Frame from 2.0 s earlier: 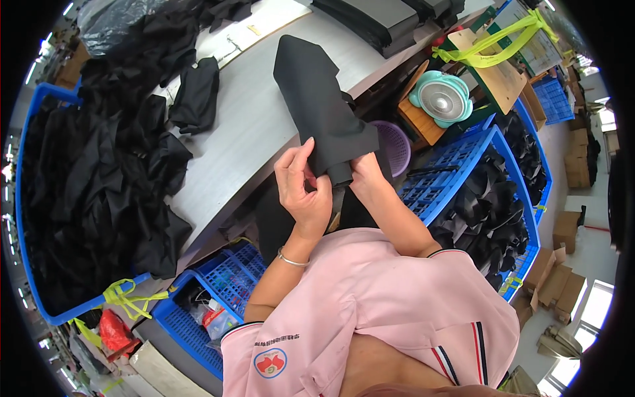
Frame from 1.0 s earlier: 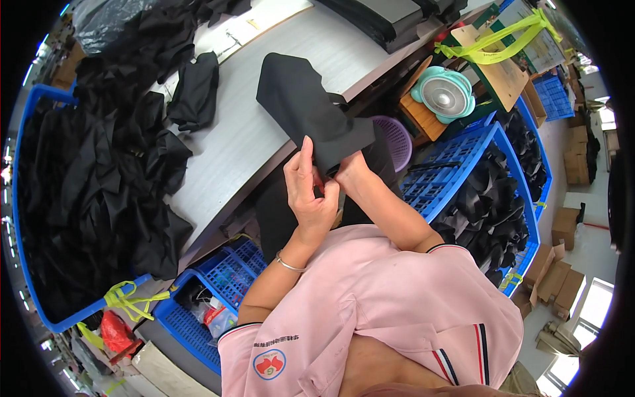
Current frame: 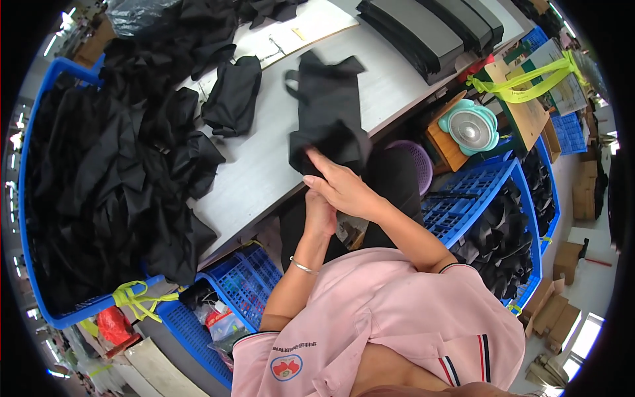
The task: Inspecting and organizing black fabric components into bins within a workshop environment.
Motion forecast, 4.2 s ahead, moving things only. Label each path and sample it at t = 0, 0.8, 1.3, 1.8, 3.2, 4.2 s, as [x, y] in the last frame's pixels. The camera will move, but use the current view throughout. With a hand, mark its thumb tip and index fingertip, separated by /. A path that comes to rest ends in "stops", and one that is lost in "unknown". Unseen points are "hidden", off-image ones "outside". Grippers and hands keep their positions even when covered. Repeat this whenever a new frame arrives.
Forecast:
black fabric sleeve with loop: [327, 114] [320, 127] [304, 112] [316, 135] [487, 233] hidden
left hand: [328, 180]/[335, 175] [299, 184]/[294, 182] [345, 149]/[352, 139] [307, 182]/[297, 167] [360, 220]/[363, 212] [235, 111]/[225, 102]
right hand: [315, 176]/[313, 163] [312, 178]/[312, 172] [306, 178]/[302, 162] [321, 193]/[322, 189] [487, 248]/[505, 245] [420, 204]/[426, 193]

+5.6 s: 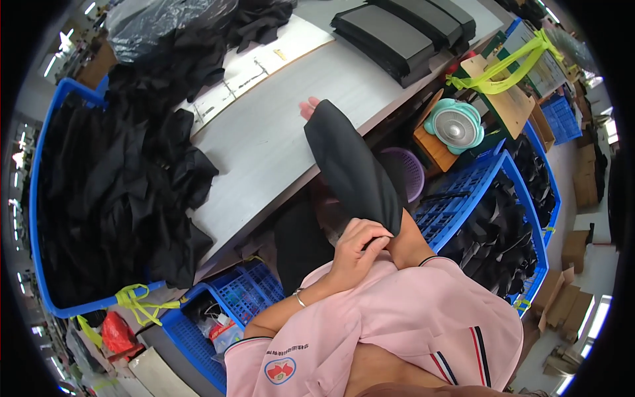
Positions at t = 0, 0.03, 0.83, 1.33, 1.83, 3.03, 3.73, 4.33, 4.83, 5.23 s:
black fabric sleeve with loop: [355, 169] [358, 166] [281, 168] [337, 196] [332, 212] [282, 231] [298, 206] [289, 126] [289, 124] [275, 124]
left hand: [387, 240]/[388, 237] [382, 235]/[384, 232] [267, 110]/[274, 112] [319, 170]/[320, 170] [286, 187]/[305, 182] [288, 204]/[280, 180] [275, 216]/[298, 193] [276, 178]/[280, 164] [268, 148]/[263, 139] [265, 153]/[275, 140]
right hand: [326, 127]/[319, 127] [329, 121]/[322, 123] [319, 208]/[320, 204] [343, 172]/[343, 148] [326, 170]/[321, 170] [329, 191]/[330, 201] [337, 182]/[324, 157] [327, 97]/[328, 92] [293, 145]/[289, 139] [310, 139]/[310, 132]

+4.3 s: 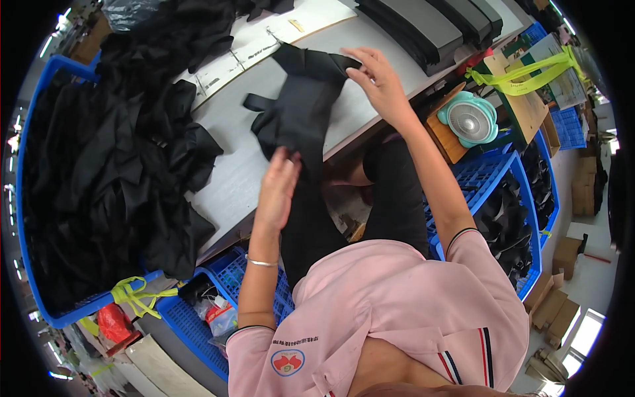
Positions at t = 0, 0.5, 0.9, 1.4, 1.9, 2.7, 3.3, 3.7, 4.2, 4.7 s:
black fabric sleeve with loop: [303, 109] [302, 106] [286, 106] [289, 93] [294, 88] [297, 97] [297, 97] [297, 97] [297, 97] [313, 87]
gray stiff insert panel: [417, 20] [417, 20] [417, 20] [417, 20] [417, 20] [405, 8] [375, 129] [365, 168] [357, 169] [343, 154]
left hand: [285, 166]/[288, 149] [277, 132]/[270, 121] [275, 139]/[285, 124] [261, 129]/[256, 133] [267, 140]/[248, 130] [297, 123]/[287, 112] [367, 167]/[379, 160] [372, 187]/[384, 168] [344, 180]/[328, 158] [319, 153]/[337, 116]
right hand: [348, 81]/[349, 75] [306, 130]/[300, 123] [324, 125]/[324, 116] [331, 115]/[338, 109] [344, 110]/[346, 95] [417, 30]/[421, 28] [386, 182]/[391, 178] [393, 217]/[396, 214] [383, 205]/[382, 182] [368, 184]/[361, 163]

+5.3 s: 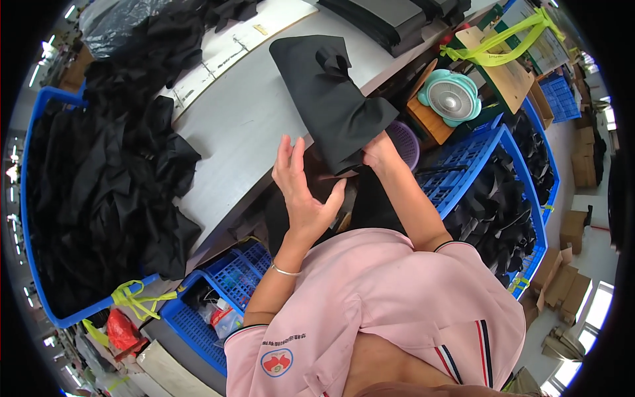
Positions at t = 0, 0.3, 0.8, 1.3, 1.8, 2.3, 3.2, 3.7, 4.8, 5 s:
black fabric sleeve with loop: [327, 99] [335, 102] [330, 104] [330, 99] [309, 108] [290, 113] [306, 164] [344, 188] hidden hidden
left hand: [330, 181]/[304, 138] [330, 171]/[320, 131] [328, 177]/[325, 139] [313, 172]/[301, 146] [298, 168]/[302, 162] [298, 172]/[297, 170] [291, 177]/[286, 164] [295, 169]/[321, 159] [195, 150]/[190, 145] [151, 128]/[140, 132]
right hand: [351, 106]/[336, 105] [354, 109]/[337, 114] [352, 115]/[335, 118] [346, 118]/[335, 114] [306, 157]/[303, 141] [286, 169]/[281, 154] [364, 167]/[362, 162] [370, 167]/[365, 163] [482, 207]/[495, 197] [453, 171]/[460, 153]

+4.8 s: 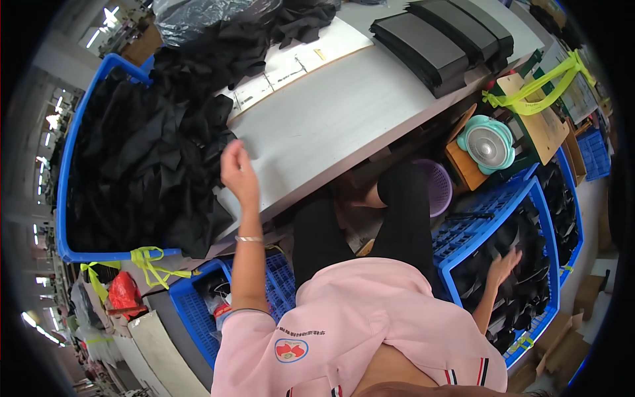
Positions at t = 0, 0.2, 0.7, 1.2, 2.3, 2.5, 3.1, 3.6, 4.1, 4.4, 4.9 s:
black fabric sleeve with loop: [210, 119] [207, 119] [270, 105] [386, 181] [399, 161] [350, 148] [328, 175] [345, 205] [362, 226] [308, 197] [320, 188]
left hand: [242, 151]/[239, 145] [205, 122]/[194, 122] [275, 116]/[274, 112] [402, 244]/[406, 235] [376, 207]/[382, 200] [316, 136]/[325, 135] [313, 136]/[314, 139] [302, 152]/[322, 151] [408, 198]/[420, 189] [372, 177]/[380, 164] [337, 189]/[347, 173]
right hand: [501, 255]/[515, 247] [477, 214]/[485, 197] [342, 174]/[333, 158] [365, 118]/[355, 114] [370, 149]/[371, 148] [334, 144]/[332, 140] [339, 164]/[356, 130] [362, 162]/[347, 168] [331, 215]/[333, 217] [362, 187]/[358, 184] [362, 148]/[354, 155]

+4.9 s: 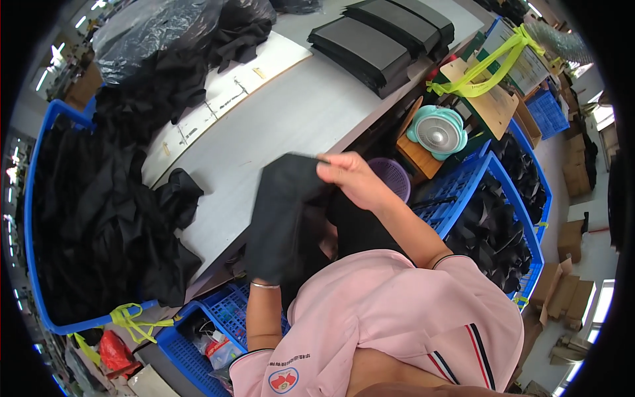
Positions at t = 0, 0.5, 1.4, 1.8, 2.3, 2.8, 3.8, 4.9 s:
black fabric sleeve with loop: [283, 213] [269, 203] [252, 201] [250, 146] [260, 138] [265, 125] [274, 128] [252, 136]
left hand: [299, 210]/[305, 191] [282, 188]/[281, 169] unknown
right hand: [317, 165]/[310, 174] [300, 177]/[299, 144] [308, 194]/[305, 188] [282, 107]/[281, 105] [275, 163]/[276, 157] [282, 154]/[281, 145] [294, 159]/[292, 150] [307, 140]/[304, 128]

